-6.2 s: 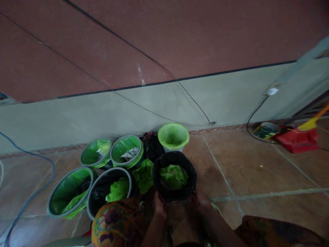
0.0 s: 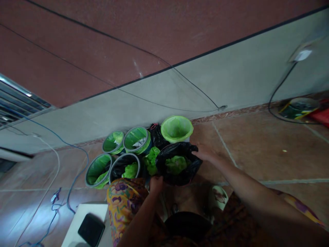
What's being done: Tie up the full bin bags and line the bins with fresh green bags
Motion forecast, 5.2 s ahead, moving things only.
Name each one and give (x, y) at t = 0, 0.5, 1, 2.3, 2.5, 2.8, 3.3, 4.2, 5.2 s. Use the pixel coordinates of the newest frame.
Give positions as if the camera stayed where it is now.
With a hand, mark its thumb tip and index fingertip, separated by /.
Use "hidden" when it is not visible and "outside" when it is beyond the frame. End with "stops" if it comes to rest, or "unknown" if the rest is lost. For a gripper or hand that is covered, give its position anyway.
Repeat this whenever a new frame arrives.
left hand: (163, 178)/(165, 183) (166, 180)/(167, 182) (160, 177)/(161, 179) (168, 156)/(170, 155) (170, 157)/(172, 156) (159, 156)/(159, 153) (162, 154)/(162, 154) (175, 149)/(178, 154) (175, 158)/(178, 155)
right hand: (193, 152)/(195, 148) (191, 146)/(189, 143) (190, 145)/(187, 142) (169, 163)/(170, 161) (167, 166)/(168, 166) (174, 167)/(175, 169) (177, 157)/(175, 157) (179, 145)/(174, 144) (180, 155)/(175, 153)

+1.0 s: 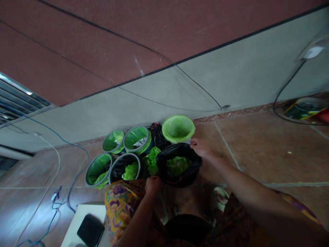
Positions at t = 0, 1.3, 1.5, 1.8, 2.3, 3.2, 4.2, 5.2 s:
black bin bag with red drawstring: (178, 165) (180, 172) stops
left hand: (161, 178)/(162, 180) (169, 158)/(172, 156) (171, 159)/(174, 158) (160, 157)/(160, 154) (163, 155)/(163, 155) (177, 150)/(180, 156) (177, 159)/(180, 157) (174, 157)/(173, 161)
right hand: (192, 145)/(189, 143) (170, 165)/(171, 162) (168, 168)/(169, 167) (175, 169)/(176, 170) (178, 158)/(177, 158) (181, 147)/(176, 145) (181, 156)/(176, 154) (178, 155)/(176, 158)

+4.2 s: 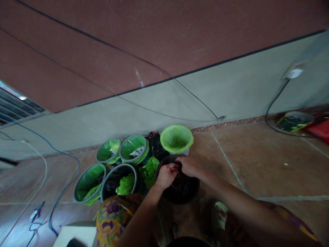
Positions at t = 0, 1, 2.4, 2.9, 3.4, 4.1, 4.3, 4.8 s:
left hand: (177, 172)/(180, 170) (174, 170)/(172, 175) (176, 172)/(178, 177) (174, 169)/(174, 171) (173, 175)/(175, 174) (172, 172)/(174, 172) (173, 173)/(175, 173) (169, 177)/(172, 180)
right hand: (182, 169)/(176, 167) (178, 168)/(176, 170) (177, 173)/(169, 167) (177, 169)/(177, 174) (179, 172)/(177, 175) (176, 170)/(175, 174) (176, 171)/(176, 176) (181, 171)/(181, 172)

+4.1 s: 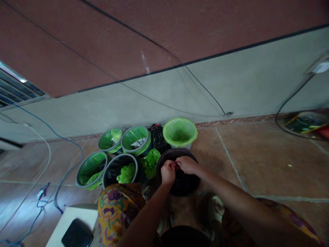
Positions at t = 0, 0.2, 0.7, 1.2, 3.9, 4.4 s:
black bin bag with red drawstring: (179, 176) (180, 177) (179, 177) (179, 178) (154, 124) (159, 134)
left hand: (174, 165)/(176, 165) (175, 165)/(176, 166) (170, 170)/(172, 173) (176, 178)/(179, 172) (159, 139)/(160, 129) (160, 150)/(160, 142)
right hand: (178, 163)/(177, 166) (177, 164)/(177, 169) (183, 164)/(182, 165) (182, 176)/(178, 169) (172, 145)/(173, 145) (176, 143)/(176, 144)

